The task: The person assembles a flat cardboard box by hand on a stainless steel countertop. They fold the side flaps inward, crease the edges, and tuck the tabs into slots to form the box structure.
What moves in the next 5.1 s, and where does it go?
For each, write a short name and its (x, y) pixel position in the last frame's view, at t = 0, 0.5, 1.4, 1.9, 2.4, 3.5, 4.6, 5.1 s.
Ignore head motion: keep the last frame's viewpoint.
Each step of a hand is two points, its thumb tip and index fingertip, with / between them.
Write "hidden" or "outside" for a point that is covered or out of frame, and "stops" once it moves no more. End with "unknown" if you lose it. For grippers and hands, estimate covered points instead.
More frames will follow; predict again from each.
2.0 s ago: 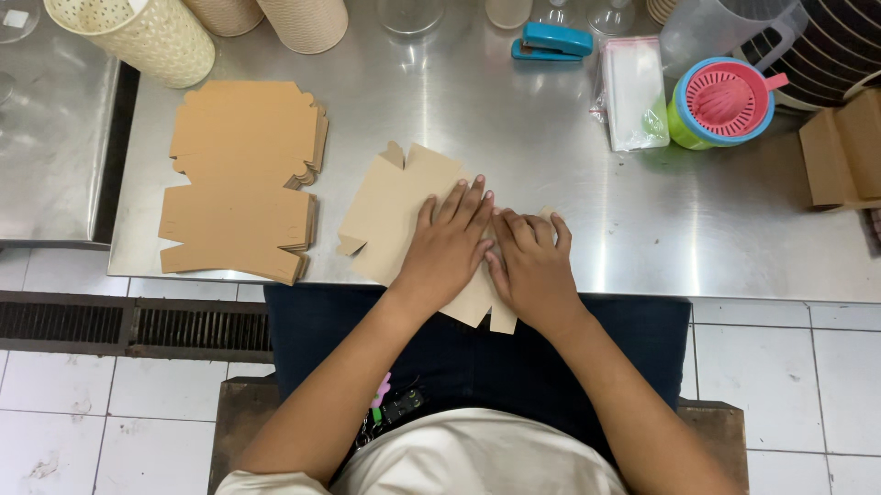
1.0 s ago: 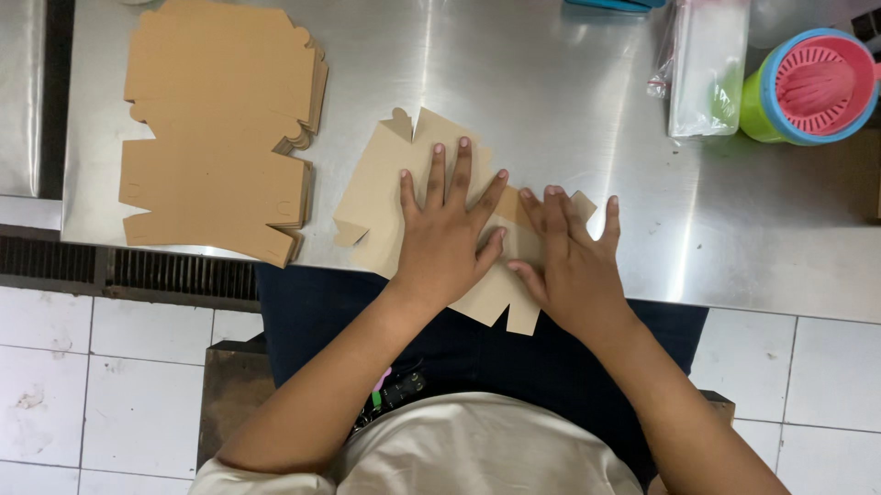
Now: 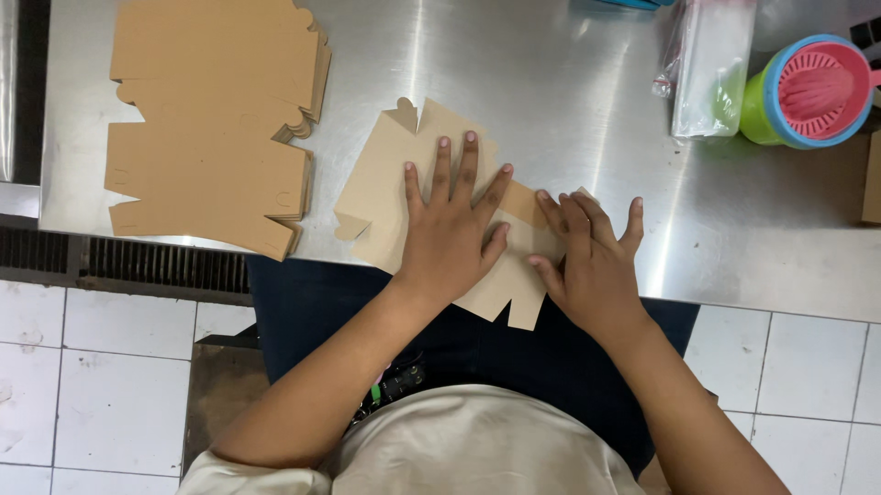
tan die-cut cardboard box blank: (458, 220) (458, 217) (476, 192) stops
left hand: (507, 226)/(509, 169) (504, 219)/(508, 167) (489, 276)/(493, 261) (502, 251)/(484, 251) (499, 249)/(502, 220) (484, 251)/(488, 213) (484, 252)/(490, 214) (481, 252)/(503, 225)
right hand: (524, 253)/(556, 192) (509, 300)/(547, 231) (523, 282)/(522, 266) (534, 260)/(537, 266) (522, 262)/(558, 237) (514, 260)/(551, 236) (524, 264)/(556, 253) (512, 261)/(557, 229)

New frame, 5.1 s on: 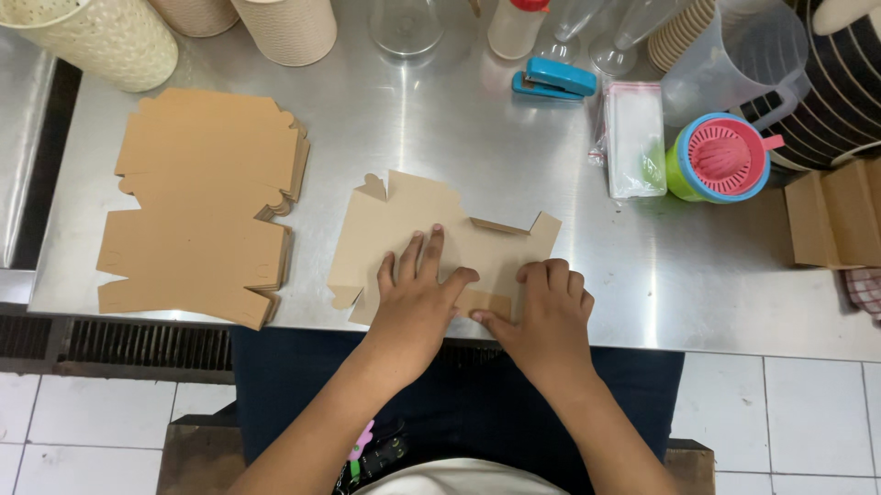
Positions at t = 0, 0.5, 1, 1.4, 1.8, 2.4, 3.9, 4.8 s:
tan die-cut cardboard box blank: (438, 257) (440, 262) (441, 265) (439, 259) (444, 251) (443, 249) (439, 266) (432, 301)
left hand: (449, 311)/(468, 284) (454, 328)/(490, 313) (507, 358)/(516, 319) (517, 336)/(512, 327) (517, 325)/(507, 320) (504, 340)/(512, 322) (486, 356)/(533, 318) (498, 293)/(489, 233)
right hand: (482, 319)/(520, 286) (559, 258)/(582, 224) (550, 244)/(560, 225) (552, 346)/(536, 323) (528, 326)/(530, 327) (525, 321)/(550, 293) (561, 226)/(560, 217) (525, 235)/(518, 222)

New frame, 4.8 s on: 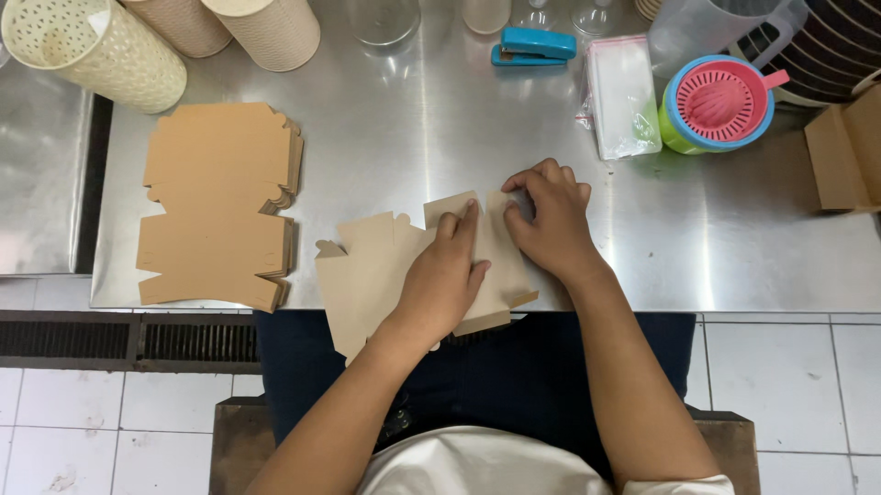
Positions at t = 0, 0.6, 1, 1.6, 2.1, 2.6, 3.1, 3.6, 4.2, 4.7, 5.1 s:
tan die-cut cardboard box blank: (421, 275) (410, 259) (409, 245) (412, 248) (410, 244) (409, 246) (409, 255) (470, 205) (472, 261) (473, 264) (470, 243)
left hand: (480, 262)/(469, 204) (467, 208)/(468, 203) (474, 236)/(480, 205) (473, 238)/(489, 212) (472, 239)/(488, 208) (470, 240)/(485, 210) (454, 208)/(460, 179) (422, 140)/(423, 132) (434, 322)/(437, 303) (423, 317)/(439, 298) (414, 296)/(416, 259)
right hand: (511, 205)/(504, 192) (494, 208)/(494, 192) (500, 206)/(495, 198) (512, 245)/(499, 209) (515, 241)/(498, 207) (523, 248)/(508, 215) (547, 236)/(554, 207) (543, 266)/(556, 180) (524, 317)/(497, 272) (530, 323)/(493, 289) (517, 296)/(500, 282)

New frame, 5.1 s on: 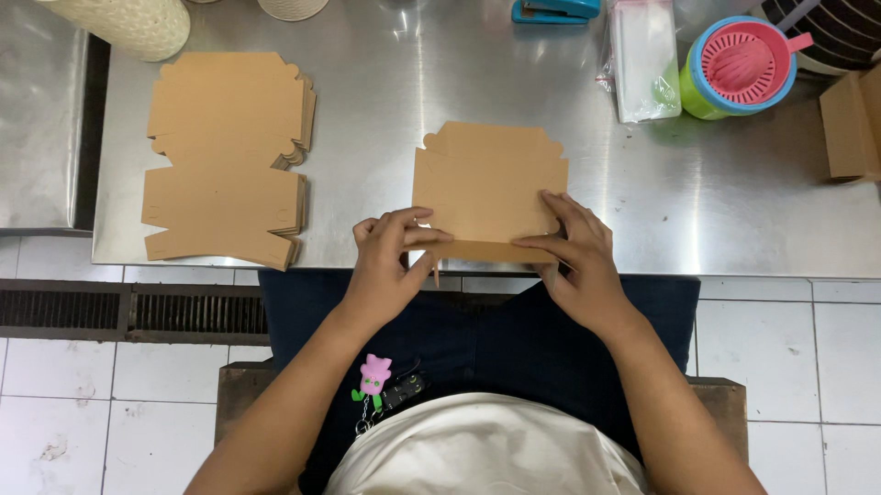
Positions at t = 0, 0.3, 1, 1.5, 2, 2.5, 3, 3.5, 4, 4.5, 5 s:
tan die-cut cardboard box blank: (489, 203) (491, 190) (493, 191) (493, 192) (496, 203) (498, 141) (499, 136) (503, 134) (498, 134) (498, 144) (518, 174)
left hand: (432, 256)/(435, 218) (456, 224)/(419, 186) (495, 264)/(491, 227) (465, 259)/(446, 223) (475, 196)/(487, 169) (466, 231)/(478, 232) (464, 218)/(458, 192) (475, 210)/(444, 163) (447, 213)/(420, 175) (458, 234)/(449, 224) (433, 194)/(429, 198)
right hand: (534, 257)/(518, 244) (534, 230)/(546, 214) (498, 239)/(563, 186) (527, 244)/(589, 178) (532, 194)/(530, 189) (525, 236)/(513, 235) (531, 222)/(541, 200) (517, 212)/(553, 168) (531, 215)/(565, 176) (550, 221)/(550, 222) (589, 198)/(590, 180)

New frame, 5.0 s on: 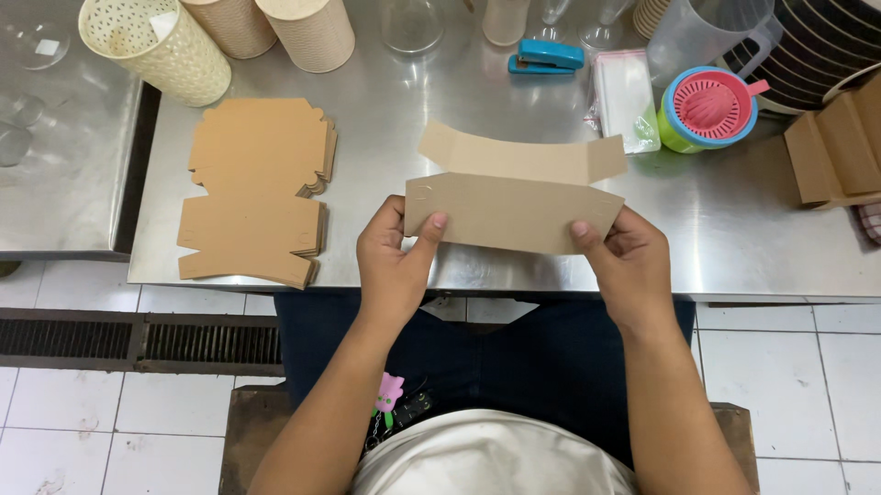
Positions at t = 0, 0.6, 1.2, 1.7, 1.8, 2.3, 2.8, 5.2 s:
tan die-cut cardboard box blank: (515, 197) (518, 280) (523, 237) (496, 216) (494, 203) (483, 115) (479, 150) (472, 152)
left hand: (441, 214)/(437, 217) (435, 273)/(474, 263) (467, 251)/(466, 228) (441, 167)/(440, 154) (440, 147)/(442, 135) (407, 82)/(402, 75) (502, 142)/(503, 95) (425, 254)/(436, 260)
right hand: (579, 218)/(580, 202) (587, 290)/(563, 282) (575, 231)/(587, 219) (538, 184)/(542, 163) (535, 166)/(540, 144) (529, 136)/(533, 97) (521, 134)/(516, 133) outside/(859, 453)

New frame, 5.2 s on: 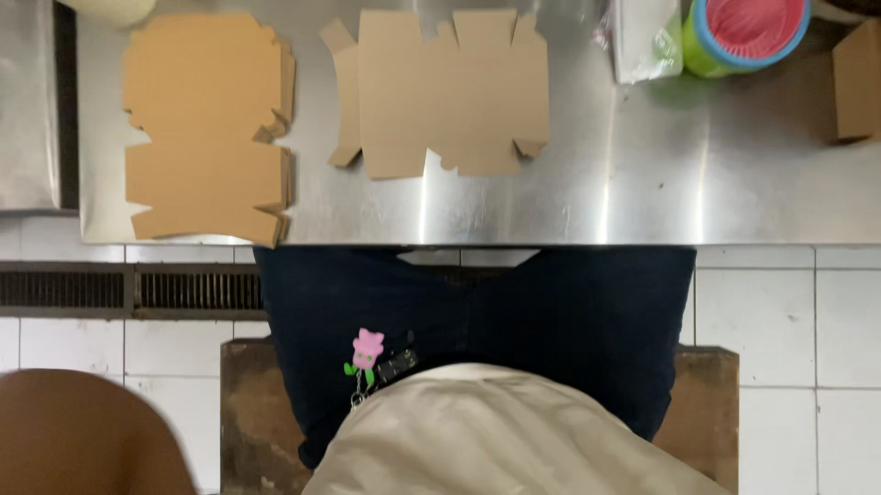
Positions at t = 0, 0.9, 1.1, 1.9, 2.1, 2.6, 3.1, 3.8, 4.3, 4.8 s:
tan die-cut cardboard box blank: (440, 94) (449, 65) (453, 59) (462, 71) (458, 66) (454, 59) (459, 60) (453, 61) (458, 66) (450, 73)
left hand: (384, 227)/(401, 231) (491, 6)/outside outside (497, 5)/outside (503, 1)/outside (507, 1)/outside (511, 5)/outside outside (508, 3)/outside (502, 17)/(503, 15)
right hand: outside/(870, 443) (524, 29)/(516, 20) (530, 16)/(522, 7) (527, 23)/(531, 27) (524, 31)/(529, 33) (525, 23)/(529, 28) (531, 18)/(533, 24) (522, 31)/(530, 9) (525, 33)/(533, 17) (520, 38)/(530, 25)

